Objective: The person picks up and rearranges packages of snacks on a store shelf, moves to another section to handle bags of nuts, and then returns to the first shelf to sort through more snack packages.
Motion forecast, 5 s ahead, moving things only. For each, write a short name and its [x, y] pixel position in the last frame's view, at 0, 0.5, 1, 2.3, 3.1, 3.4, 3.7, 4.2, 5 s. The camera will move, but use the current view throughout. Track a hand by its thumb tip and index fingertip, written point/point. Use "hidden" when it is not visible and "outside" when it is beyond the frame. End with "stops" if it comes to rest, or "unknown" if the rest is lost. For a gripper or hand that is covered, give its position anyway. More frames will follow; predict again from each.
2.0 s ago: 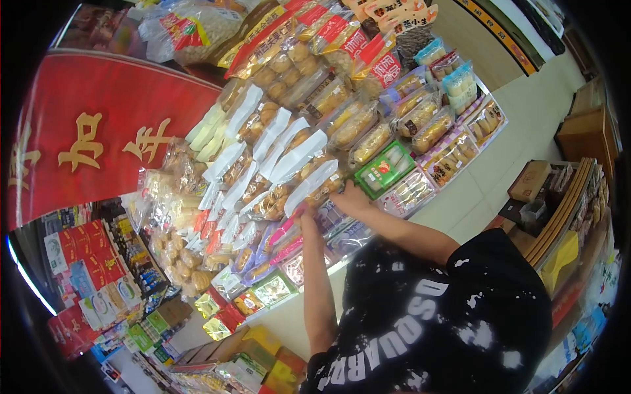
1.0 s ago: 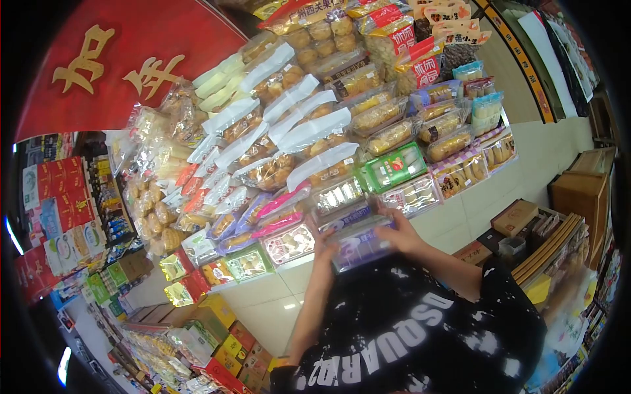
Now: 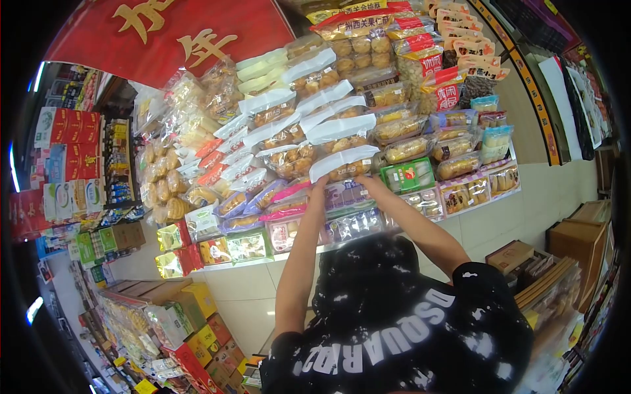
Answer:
purple-label clear pastry box: [346, 194] [349, 192] [338, 209] [284, 241] [274, 110] [275, 88] [271, 82] stops
green-label clear pastry box: hidden hidden [342, 225] [290, 261] [273, 132] [277, 107] stops
left hand: [324, 175]/[325, 179] [329, 183]/[330, 181] [323, 218]/[317, 195] [250, 251]/[259, 231] [240, 116]/[242, 106] [249, 103]/[239, 98] [250, 156]/[240, 145] [351, 230]/[342, 204] [367, 237]/[359, 205]
right hand: [356, 177]/[357, 177] [359, 177]/[358, 176] [356, 189]/[358, 181] [292, 234]/[302, 222] [277, 100]/[295, 89] [286, 90]/[298, 83] [333, 114]/[336, 103] [379, 230]/[384, 218] [404, 239]/[404, 232]

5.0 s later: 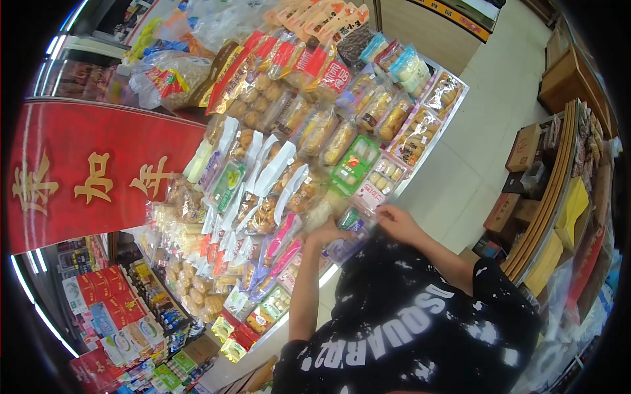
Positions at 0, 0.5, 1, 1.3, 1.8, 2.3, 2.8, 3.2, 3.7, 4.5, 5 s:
stack of purple and green pastry boxes: [347, 234] [346, 234] [330, 234] [326, 229] [330, 230] [348, 216] [348, 219] [293, 237] [253, 200] [259, 171] [266, 188]
left hand: [354, 237]/[337, 215] [353, 234]/[351, 211] [331, 226]/[338, 218] [323, 220]/[331, 219] [323, 217]/[326, 213] [306, 213]/[317, 208] [317, 241]/[304, 232] [298, 260]/[261, 257] [237, 216]/[226, 213] [236, 191]/[239, 198] [215, 208]/[203, 216]
right hand: [380, 218]/[379, 212] [378, 216]/[375, 209] [378, 213]/[375, 207] [348, 221]/[352, 201] [333, 222]/[350, 185] [355, 187]/[341, 191] [359, 183]/[342, 185] [306, 211]/[303, 193] [260, 172]/[271, 165] [259, 151]/[271, 138] [223, 176]/[224, 157]

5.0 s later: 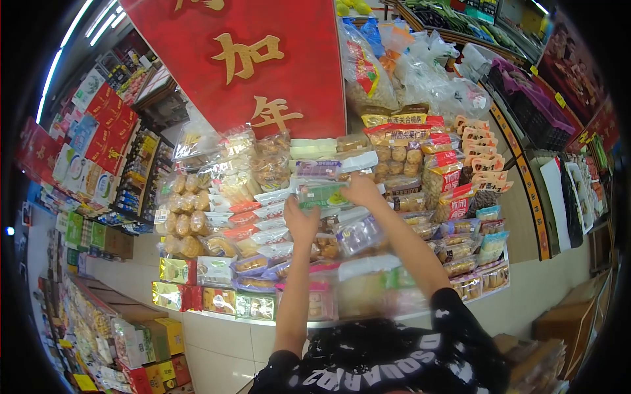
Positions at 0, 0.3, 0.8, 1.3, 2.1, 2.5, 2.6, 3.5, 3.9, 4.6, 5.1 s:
green-label clear pastry box: [323, 196] [324, 195] [321, 197] [311, 200] [313, 160] stops
stack of purple and green pastry boxes: [360, 234] [361, 241] [361, 239] [357, 234] [374, 239] [380, 239] [376, 240] [363, 188] [360, 188] stops
left hand: [312, 206]/[292, 197] [358, 248]/[332, 235] [369, 251]/[331, 232] [372, 237]/[342, 224] [373, 243]/[334, 225] [374, 243]/[336, 223] [373, 244]/[339, 223] [355, 187]/[348, 188] [348, 246]/[335, 234] [322, 323]/[320, 314] [269, 340]/[268, 332]
right hand: [342, 192]/[353, 179] [331, 190]/[342, 186] [327, 189]/[333, 190] [314, 192]/[323, 185] [327, 149]/[334, 147] [395, 230]/[402, 220] [387, 235]/[394, 228] [379, 179]/[380, 182] [376, 188]/[385, 186] [382, 246]/[389, 246] [364, 283]/[376, 272]

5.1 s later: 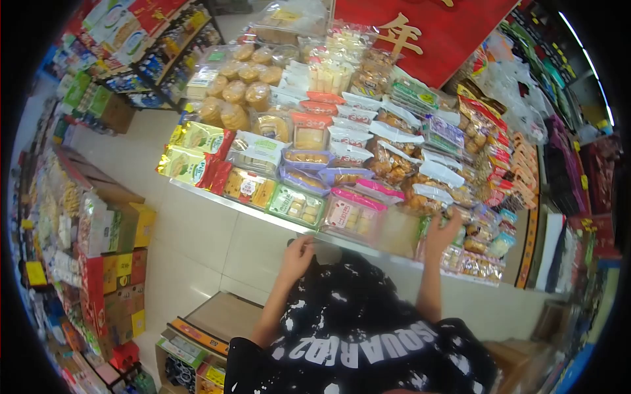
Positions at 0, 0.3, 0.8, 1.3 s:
left hand: [312, 247]/[312, 237] [274, 257]/[272, 251] [253, 272]/[253, 269] [257, 297]/[256, 296]
right hand: [439, 214]/[453, 208] [369, 241]/[369, 236] [346, 258]/[350, 258] [368, 257]/[367, 259]

